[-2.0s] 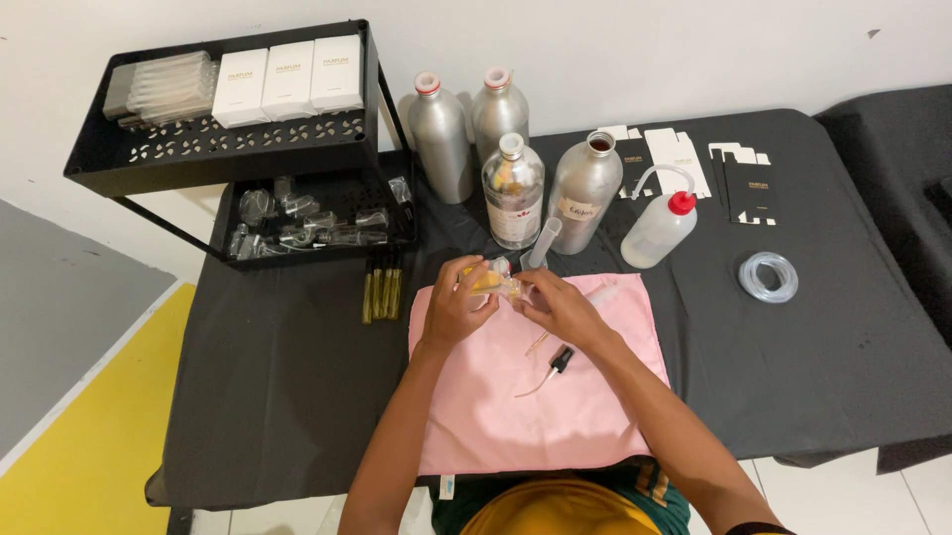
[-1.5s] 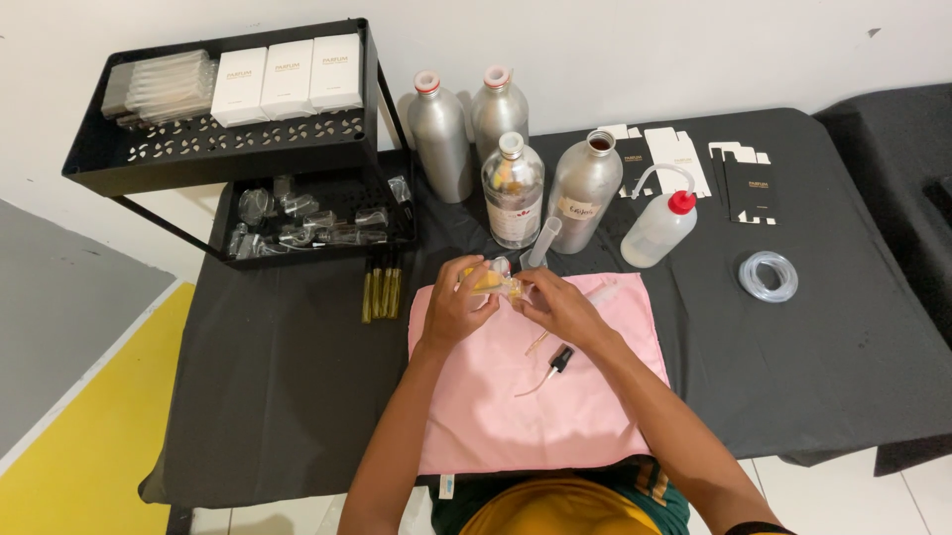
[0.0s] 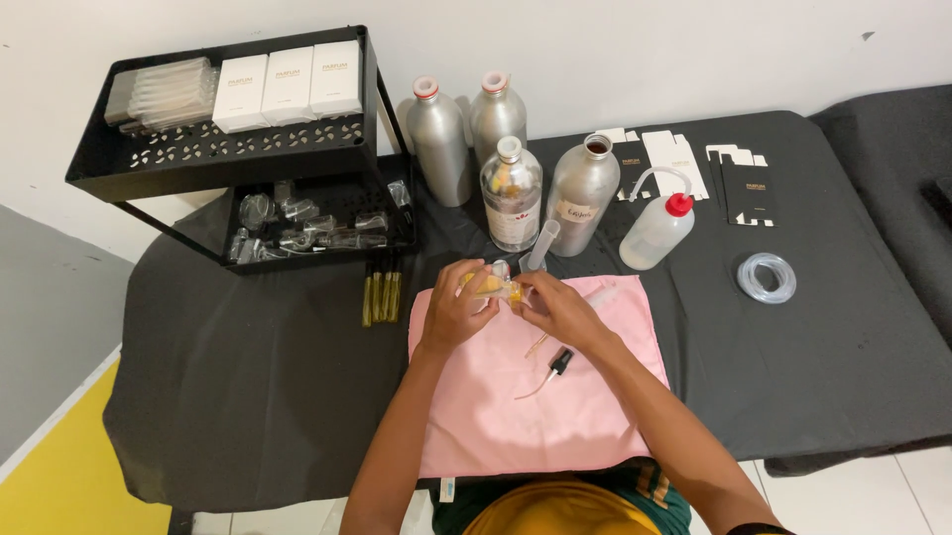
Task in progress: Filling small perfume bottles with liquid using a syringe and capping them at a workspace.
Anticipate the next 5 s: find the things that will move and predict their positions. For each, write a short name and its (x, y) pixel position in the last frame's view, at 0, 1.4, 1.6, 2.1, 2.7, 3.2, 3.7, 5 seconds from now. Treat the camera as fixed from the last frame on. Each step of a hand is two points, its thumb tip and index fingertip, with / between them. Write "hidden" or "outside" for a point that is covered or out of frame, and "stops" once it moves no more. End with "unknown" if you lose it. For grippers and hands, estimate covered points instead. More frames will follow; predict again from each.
small clear plastic measuring cup: (486, 281) (488, 282) (488, 282) (489, 281) (491, 281) (492, 281) (491, 282) (461, 263)
left hand: (493, 293)/(491, 270) (493, 291)/(496, 272) (493, 291)/(496, 271) (493, 290)/(499, 271) (492, 291)/(499, 272) (492, 291)/(501, 273) (492, 291)/(500, 273) (472, 277)/(442, 244)

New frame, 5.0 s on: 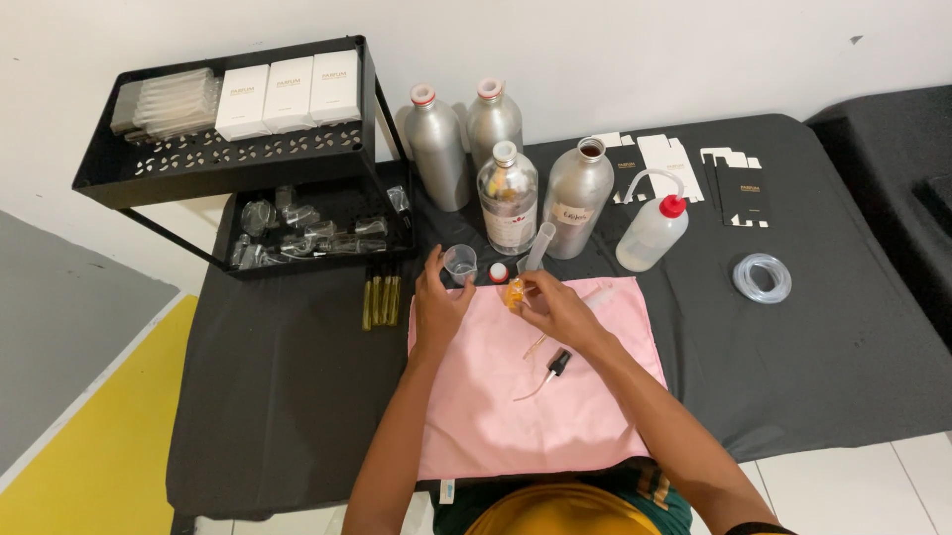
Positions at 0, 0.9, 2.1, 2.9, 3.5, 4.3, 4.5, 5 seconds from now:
small glass perfume bottle: (515, 294) (518, 287) (511, 291) (512, 292) (515, 291) (501, 281) stops
plastic squeeze wash bottle with red cap: (652, 235) (652, 235) (652, 235) (652, 235) (657, 232) (581, 265) (569, 272) (549, 277)
left hand: (470, 280)/(440, 248) (523, 303)/(517, 279) (506, 304)/(504, 282) (508, 303)/(506, 280) (510, 304)/(511, 278) (500, 295)/(492, 265) stops
right hand: (517, 308)/(520, 281) (517, 302)/(520, 274) (559, 267)/(551, 263) (658, 239)/(695, 225) (624, 232)/(693, 214) (551, 281)/(608, 234) (542, 289)/(588, 241) (526, 298)/(562, 250)

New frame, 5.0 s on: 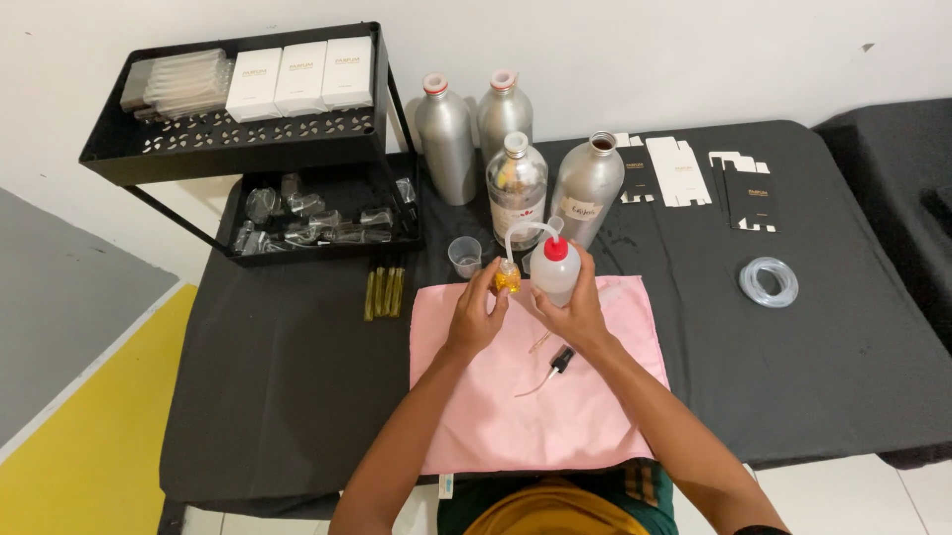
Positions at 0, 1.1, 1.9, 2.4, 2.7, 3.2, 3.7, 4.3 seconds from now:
small glass perfume bottle: (507, 276) (520, 292) (511, 297) stops
plastic squeeze wash bottle with red cap: (555, 272) (593, 261) (600, 256) (601, 254) (601, 252) (595, 251) (591, 251) (587, 251)
clear plastic graduated cylinder: (546, 238) (546, 238) (546, 238) (546, 238) (548, 244) (553, 257) (548, 248) (546, 245)
left hand: (507, 288)/(500, 258) (519, 305)/(517, 278) (513, 305)/(511, 272) (549, 266)/(538, 229) (558, 241)/(558, 215) (553, 242)/(552, 207) (547, 228)/(546, 196) (547, 225)/(543, 192)
right hand: (531, 292)/(569, 245) (564, 275)/(616, 234) (571, 269)/(623, 229) (571, 265)/(626, 226) (572, 265)/(627, 224) (565, 267)/(621, 224) (564, 265)/(613, 222) (565, 263)/(606, 222)

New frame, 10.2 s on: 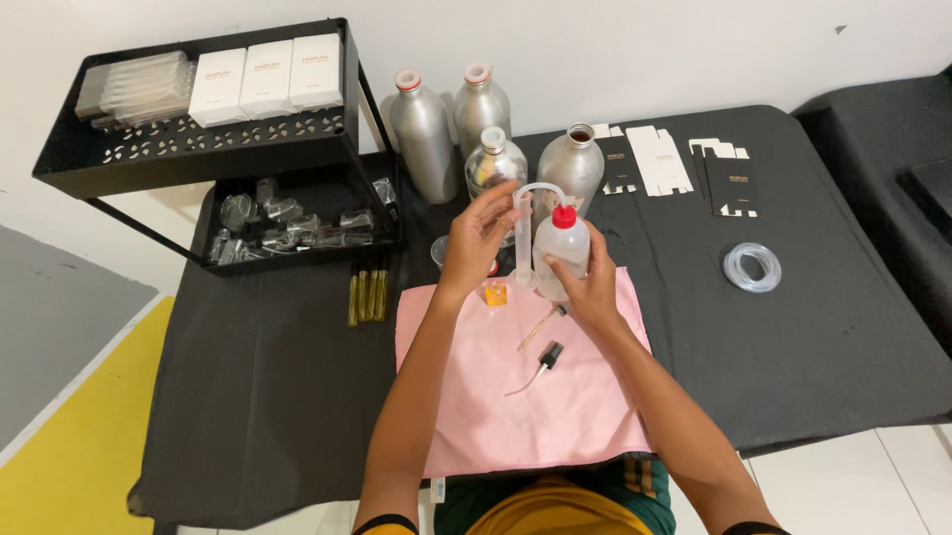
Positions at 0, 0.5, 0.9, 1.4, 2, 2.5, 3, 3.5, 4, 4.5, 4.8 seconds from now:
plastic squeeze wash bottle with red cap: (561, 248) (561, 248) (562, 249) (562, 248) (562, 248) (563, 248) (563, 249) (564, 248) (575, 248) (600, 240) (640, 223)
left hand: (516, 213)/(514, 182) (516, 212)/(514, 182) (516, 214)/(515, 182) (517, 213)/(515, 182) (517, 213)/(515, 182) (516, 214)/(514, 183) (517, 215)/(514, 182) (518, 216)/(515, 183) (524, 224)/(526, 191) (523, 237)/(536, 211) (523, 237)/(532, 211)
right hand: (541, 261)/(577, 217) (544, 260)/(579, 218) (546, 259)/(579, 217) (548, 258)/(581, 218) (549, 258)/(582, 219) (549, 258)/(582, 220) (548, 258)/(582, 220) (548, 258)/(583, 220) (556, 251)/(599, 219) (584, 237)/(636, 215) (623, 218)/(674, 203)

